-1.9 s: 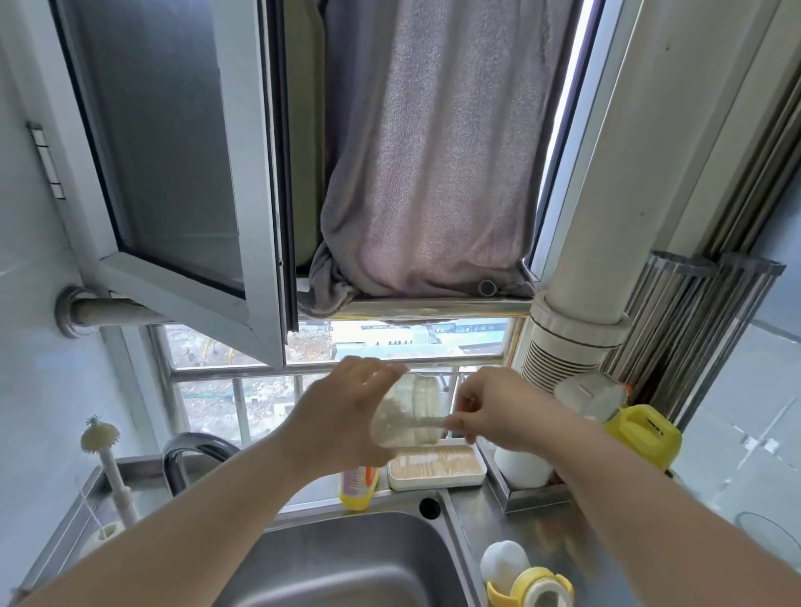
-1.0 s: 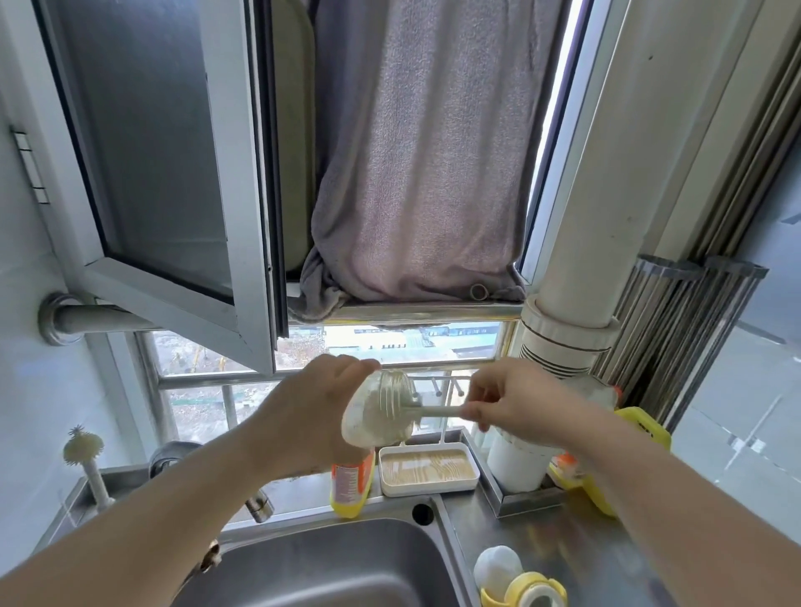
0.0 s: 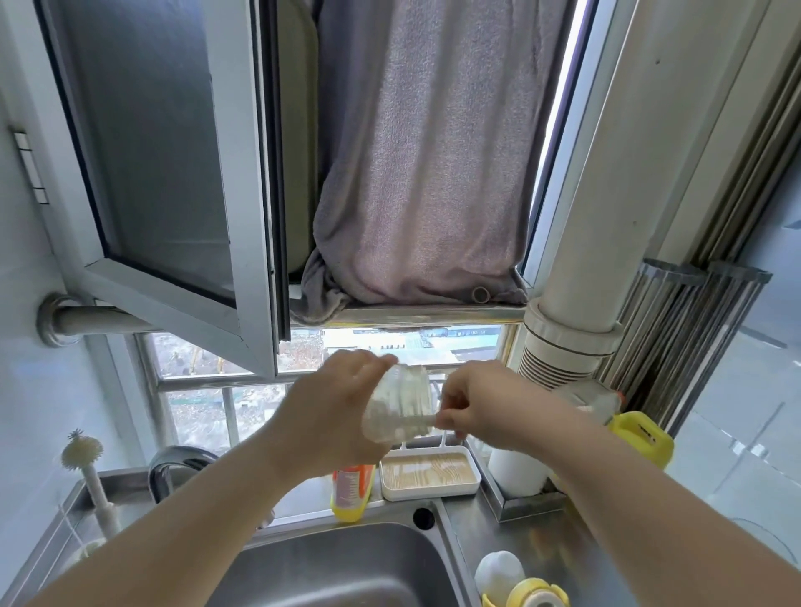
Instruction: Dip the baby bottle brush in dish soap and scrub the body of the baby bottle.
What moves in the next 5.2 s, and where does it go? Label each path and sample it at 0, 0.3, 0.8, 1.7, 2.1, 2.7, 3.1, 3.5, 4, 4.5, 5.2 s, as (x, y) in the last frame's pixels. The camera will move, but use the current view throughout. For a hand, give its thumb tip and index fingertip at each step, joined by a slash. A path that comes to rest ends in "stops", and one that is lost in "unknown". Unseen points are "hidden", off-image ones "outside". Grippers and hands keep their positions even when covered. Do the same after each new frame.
clear baby bottle: (388, 403) (377, 412) (381, 399) (382, 405) (347, 395) (371, 405) (356, 400) (359, 403) (349, 409) (338, 412) (347, 415)
white long-handled bottle brush: (434, 421) (454, 386) (426, 395) (424, 412) (434, 414) (428, 423) (443, 391) (449, 372) (460, 374) (449, 413) (393, 427)
left hand: (380, 462)/(389, 371) (392, 456)/(398, 360) (390, 456)/(390, 357) (365, 469)/(382, 373) (342, 456)/(356, 362) (360, 467)/(376, 370) (360, 449)/(372, 355) (363, 449)/(372, 355) (353, 461)/(358, 363) (335, 479)/(349, 378) (358, 463)/(364, 366)
right hand: (432, 416)/(445, 422) (436, 381)/(456, 384) (419, 389)/(435, 399) (424, 406)/(435, 416) (422, 408)/(437, 423) (422, 417)/(439, 433) (434, 391)/(450, 398) (451, 384)/(464, 389) (461, 383)/(476, 388) (446, 412)/(458, 421) (386, 424)/(396, 437)

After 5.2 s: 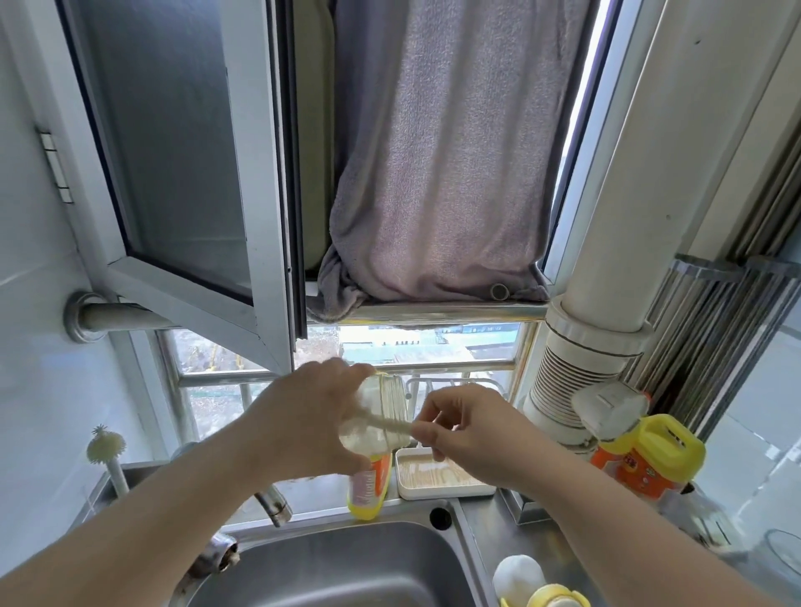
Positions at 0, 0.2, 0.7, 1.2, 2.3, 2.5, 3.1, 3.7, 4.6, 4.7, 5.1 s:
clear baby bottle: (364, 415) (364, 426) (361, 413) (363, 409) (384, 418) (377, 419) (366, 427) (364, 410) (369, 405) stops
white long-handled bottle brush: (412, 429) (458, 413) (448, 409) (444, 432) (441, 397) (440, 403) (458, 410) (445, 377) (415, 424) (415, 418) (406, 437)
left hand: (375, 466)/(382, 366) (375, 469)/(387, 370) (363, 490)/(370, 383) (364, 479)/(371, 376) (380, 478)/(385, 378) (378, 469)/(381, 374) (367, 485)/(375, 382) (375, 456)/(376, 352) (378, 461)/(370, 361) (382, 461)/(369, 360) (383, 466)/(383, 358)
right hand: (405, 427)/(415, 440) (444, 410)/(457, 417) (440, 406)/(459, 409) (432, 424)/(457, 439) (431, 391)/(446, 397) (433, 386)/(445, 393) (452, 403)/(469, 411) (447, 389)/(464, 395) (415, 413)/(430, 452) (415, 406)/(428, 438) (411, 434)/(421, 440)

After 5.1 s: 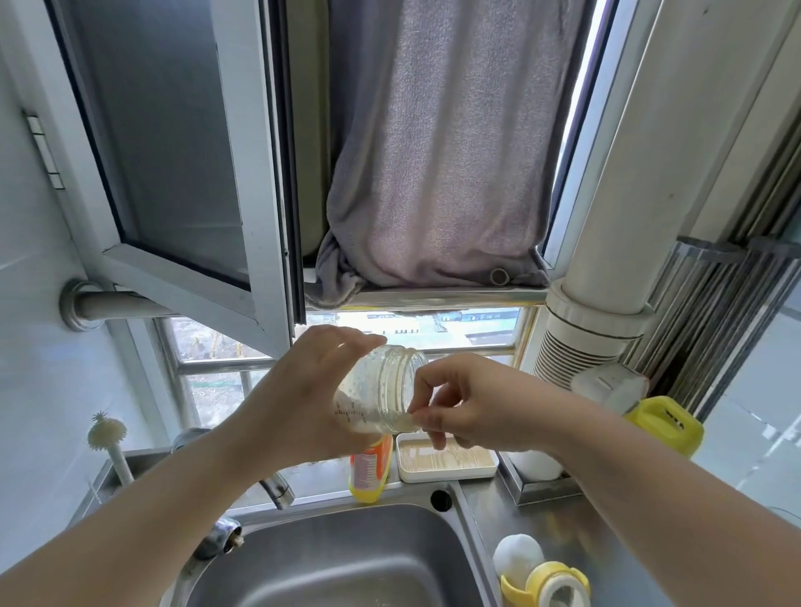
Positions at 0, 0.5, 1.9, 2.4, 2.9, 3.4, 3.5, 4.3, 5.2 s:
clear baby bottle: (372, 390) (375, 387) (377, 369) (372, 370) (375, 391) (377, 373) (393, 395) (376, 377) (369, 367)
white long-handled bottle brush: (407, 419) (404, 417) (415, 353) (436, 389) (497, 370) (482, 368) (467, 361) (466, 345) (466, 327)
left hand: (384, 448)/(383, 342) (379, 435)/(386, 332) (384, 421)/(388, 318) (370, 423)/(369, 325) (407, 423)/(362, 352) (413, 388)/(371, 348) (421, 401)/(384, 357) (409, 384)/(374, 353) (383, 375)/(368, 337)
right hand: (412, 416)/(421, 422) (404, 408)/(414, 421) (462, 371)/(435, 372) (433, 388)/(423, 396) (506, 382)/(488, 375) (486, 373)/(466, 360) (474, 365)/(453, 352) (461, 344)/(449, 336) (467, 327)/(461, 335)

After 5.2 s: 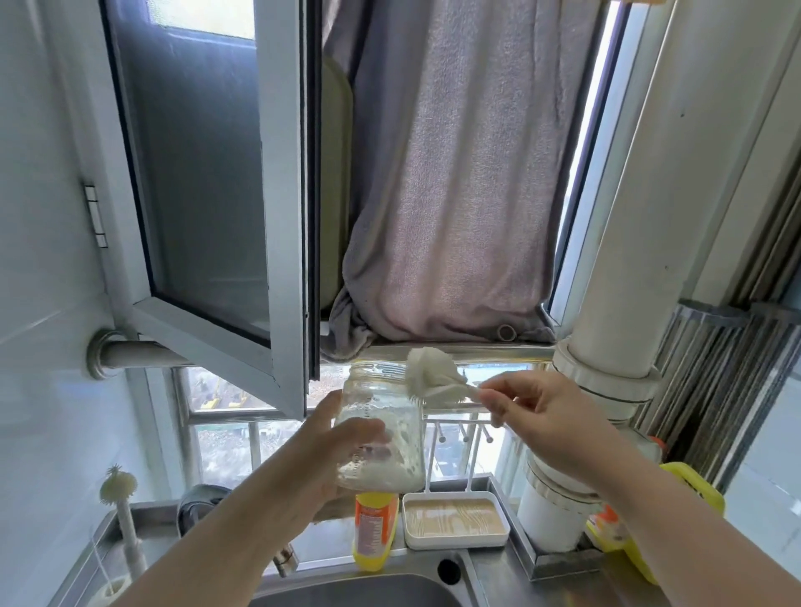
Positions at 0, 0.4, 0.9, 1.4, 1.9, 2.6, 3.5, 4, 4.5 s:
clear baby bottle: (380, 429) (381, 432) (376, 419) (382, 415) (411, 418) (425, 416) (400, 416) (395, 407) (384, 403)
white long-handled bottle brush: (474, 393) (462, 391) (467, 390) (472, 378) (485, 381) (492, 385) (469, 369) (488, 380) (448, 377)
left hand: (394, 440)/(380, 398) (417, 444)/(391, 389) (407, 435)/(380, 362) (409, 427)/(389, 364) (430, 427)/(418, 372) (425, 423)/(435, 372) (415, 436)/(415, 373) (391, 420)/(412, 370) (394, 413)/(400, 350)
right hand: (475, 393)/(469, 400) (462, 394)/(454, 403) (469, 395)/(457, 402) (472, 380)/(463, 388) (493, 386)/(477, 390) (499, 389)/(480, 397) (470, 372)/(463, 382) (487, 382)/(477, 395) (456, 386)/(446, 397)

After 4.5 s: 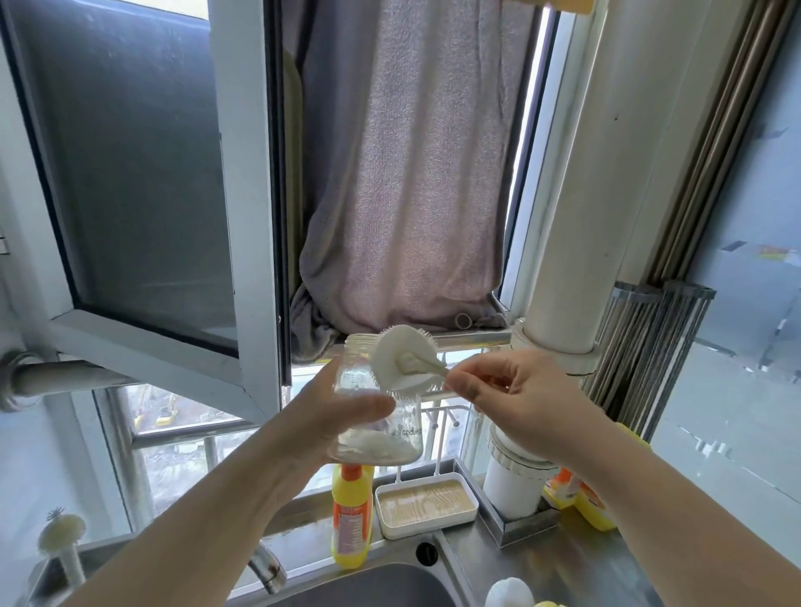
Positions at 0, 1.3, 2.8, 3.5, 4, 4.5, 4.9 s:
clear baby bottle: (377, 403) (371, 379) (380, 364) (370, 378) (362, 377) (371, 350) (372, 349)
white long-handled bottle brush: (444, 372) (465, 380) (467, 373) (466, 352) (458, 393) (466, 360) (453, 362)
left hand: (396, 412)/(383, 348) (359, 387)/(383, 355) (350, 337)/(376, 333) (381, 398)/(383, 345) (372, 389)/(378, 345) (368, 355)/(377, 328) (399, 367)/(391, 326)
right hand: (456, 380)/(441, 391) (469, 385)/(457, 404) (472, 382)/(453, 395) (476, 363)/(456, 372) (460, 395)/(444, 403) (471, 362)/(451, 383) (464, 371)/(442, 389)

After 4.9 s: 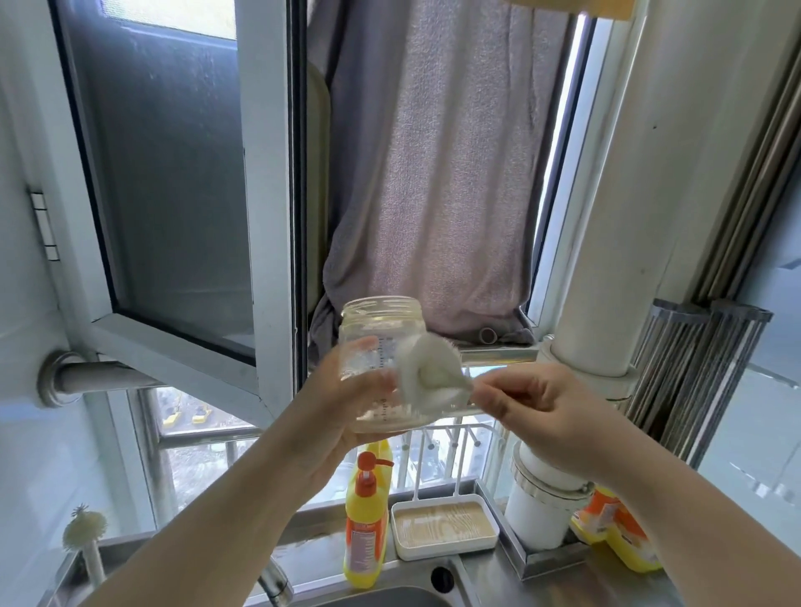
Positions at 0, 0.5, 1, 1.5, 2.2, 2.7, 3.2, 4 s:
clear baby bottle: (383, 365) (389, 382) (375, 371) (388, 355) (377, 358) (387, 346) (394, 366) (397, 393)
white long-handled bottle brush: (467, 384) (477, 357) (488, 391) (473, 365) (460, 385) (480, 370) (471, 372) (494, 376)
left hand: (409, 387)/(405, 342) (385, 405)/(404, 362) (379, 397)/(391, 357) (408, 386)/(409, 335) (384, 399)/(399, 348) (398, 355)/(399, 338) (400, 371)/(415, 354) (401, 414)/(387, 350)
right hand: (477, 394)/(455, 411) (483, 379)/(461, 387) (494, 399)/(474, 412) (484, 386)/(456, 395) (472, 388)/(457, 402) (488, 381)/(465, 391) (479, 380)/(453, 391) (500, 386)/(479, 398)

